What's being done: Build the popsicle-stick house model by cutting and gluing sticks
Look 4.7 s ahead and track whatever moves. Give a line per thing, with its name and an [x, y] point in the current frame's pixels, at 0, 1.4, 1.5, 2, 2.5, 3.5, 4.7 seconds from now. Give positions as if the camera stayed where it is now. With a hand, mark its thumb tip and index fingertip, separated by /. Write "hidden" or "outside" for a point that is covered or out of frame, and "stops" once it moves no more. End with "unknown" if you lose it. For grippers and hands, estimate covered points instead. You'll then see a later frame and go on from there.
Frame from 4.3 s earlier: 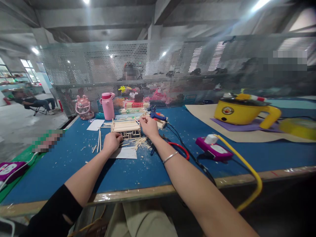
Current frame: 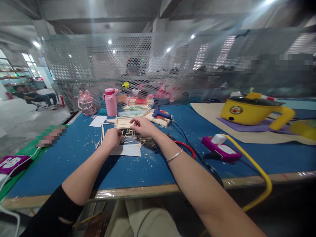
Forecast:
blue-handled cutting pliers: [157, 147] [157, 147] [157, 147] [157, 147] [157, 147] [157, 147] [147, 113]
red and yellow handled scissors: [182, 147] [182, 147] [182, 147] [182, 147] [173, 150] [167, 153] [167, 153]
short wooden stick: [132, 124] [142, 118] [143, 118] [143, 118] hidden hidden hidden
left hand: [124, 136]/[123, 139] [125, 134]/[126, 135] [125, 134]/[126, 135] [126, 134]/[126, 136] [125, 134]/[127, 136] [124, 134]/[126, 136] [141, 133]/[141, 139]
right hand: [132, 128]/[130, 126] [144, 116]/[142, 116] [145, 116]/[143, 116] [145, 116]/[144, 116] [164, 143]/[170, 141] [174, 139]/[178, 142] [156, 117]/[152, 120]

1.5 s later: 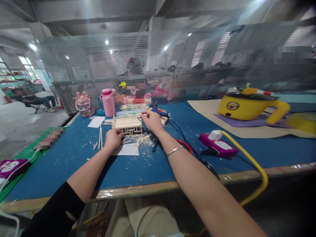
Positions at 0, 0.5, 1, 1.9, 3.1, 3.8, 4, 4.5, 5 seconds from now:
blue-handled cutting pliers: [156, 145] [156, 145] [156, 145] [156, 145] [142, 112] [134, 107] [143, 112] [150, 117] [139, 130]
red and yellow handled scissors: [181, 145] [181, 145] [169, 147] [160, 150] [160, 150] [169, 147] [166, 152] stops
left hand: [123, 134]/[124, 135] [124, 134]/[124, 136] [123, 134]/[124, 135] [121, 133]/[124, 135] [137, 132]/[137, 138] [129, 126]/[128, 133] [134, 129]/[133, 136] [133, 129]/[131, 135] [130, 129]/[132, 131]
right hand: [141, 115]/[140, 115] [142, 115]/[140, 114] [162, 141]/[167, 139] [171, 137]/[175, 140] [151, 116]/[147, 118] [171, 152]/[174, 147] [165, 126]/[164, 128] [149, 136]/[135, 120] [146, 141]/[137, 121]

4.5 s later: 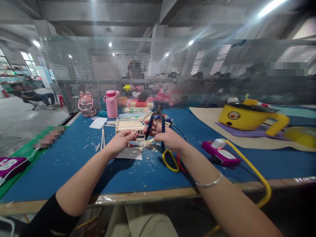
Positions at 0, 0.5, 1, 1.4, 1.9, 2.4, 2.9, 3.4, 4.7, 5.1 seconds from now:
blue-handled cutting pliers: [157, 122] [143, 134] [144, 134] [144, 134] [144, 136] [142, 136] [144, 140] [152, 129] [151, 129] [150, 135]
left hand: [139, 133]/[136, 139] [135, 133]/[137, 135] [136, 134]/[136, 140] [136, 134]/[136, 140] [137, 135]/[137, 140] [138, 136]/[137, 142] [138, 138]/[135, 145] [135, 133]/[135, 137] [127, 137]/[127, 137] [127, 135]/[128, 136]
right hand: [154, 141]/[140, 124] [150, 145]/[142, 125] [150, 147]/[141, 127] [151, 147]/[142, 127] [149, 146]/[142, 132] [148, 146]/[141, 135] [151, 150]/[138, 145] [157, 141]/[148, 131] [157, 142]/[149, 128] [159, 146]/[152, 129]

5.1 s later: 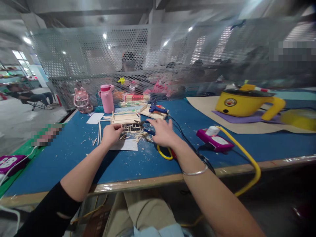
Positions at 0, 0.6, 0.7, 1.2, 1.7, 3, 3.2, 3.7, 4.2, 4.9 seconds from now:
blue-handled cutting pliers: [146, 126] [142, 123] [142, 122] [139, 128] [139, 128] [139, 129] [140, 126] [149, 126] [147, 120] [145, 121]
thin wooden stick piece: [123, 128] [128, 126] [128, 125] [130, 127] [131, 127] [131, 126] [132, 127] hidden hidden hidden
left hand: [123, 128]/[124, 129] [131, 128]/[132, 128] [130, 127]/[131, 127] [134, 129]/[135, 130] [133, 130]/[134, 131] [131, 128]/[131, 133] [132, 127]/[132, 130] [123, 123]/[122, 126] [122, 136]/[121, 137] [122, 135]/[120, 136]
right hand: [154, 136]/[147, 120] [150, 137]/[143, 118] [151, 137]/[143, 118] [148, 138]/[139, 123] [147, 138]/[137, 124] [144, 138]/[136, 126] [145, 138]/[133, 130] [157, 135]/[150, 121] [153, 132]/[149, 117] [150, 132]/[147, 118]

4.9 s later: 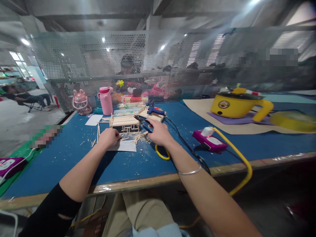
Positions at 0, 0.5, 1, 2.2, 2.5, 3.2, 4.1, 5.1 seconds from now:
left hand: [121, 136]/[119, 138] [121, 140]/[121, 141] [120, 136]/[121, 137] [134, 132]/[138, 133] [137, 133]/[139, 135] [139, 132]/[138, 137] [136, 135]/[137, 139] [137, 136]/[137, 139]
right hand: [148, 133]/[145, 120] [148, 134]/[145, 120] [148, 131]/[143, 121] [137, 128]/[138, 122] [136, 129]/[137, 123] [136, 131]/[137, 123] [137, 128]/[139, 122] [137, 129]/[139, 123]

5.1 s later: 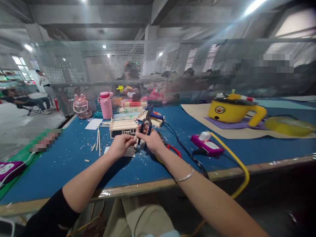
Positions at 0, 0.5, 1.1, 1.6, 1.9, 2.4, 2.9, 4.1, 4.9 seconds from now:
blue-handled cutting pliers: [146, 124] [149, 122] [148, 122] [143, 126] [145, 124] [137, 133] [138, 134] [136, 134] [154, 129]
thin wooden stick piece: [136, 136] [135, 135] [136, 136] [133, 134] [131, 135] stops
left hand: [136, 140]/[137, 144] [136, 138]/[137, 142] [136, 141]/[136, 141] [139, 140]/[135, 131] [136, 138]/[134, 137] [133, 135]/[132, 139] [132, 137]/[131, 139] [131, 134]/[131, 139] [132, 131]/[130, 134]
right hand: [136, 133]/[138, 128] [136, 133]/[140, 127] [136, 134]/[139, 128] [134, 135]/[135, 130] [142, 133]/[139, 122] [144, 141]/[135, 129] [144, 141]/[135, 132] [141, 141]/[137, 130] [147, 133]/[149, 125]

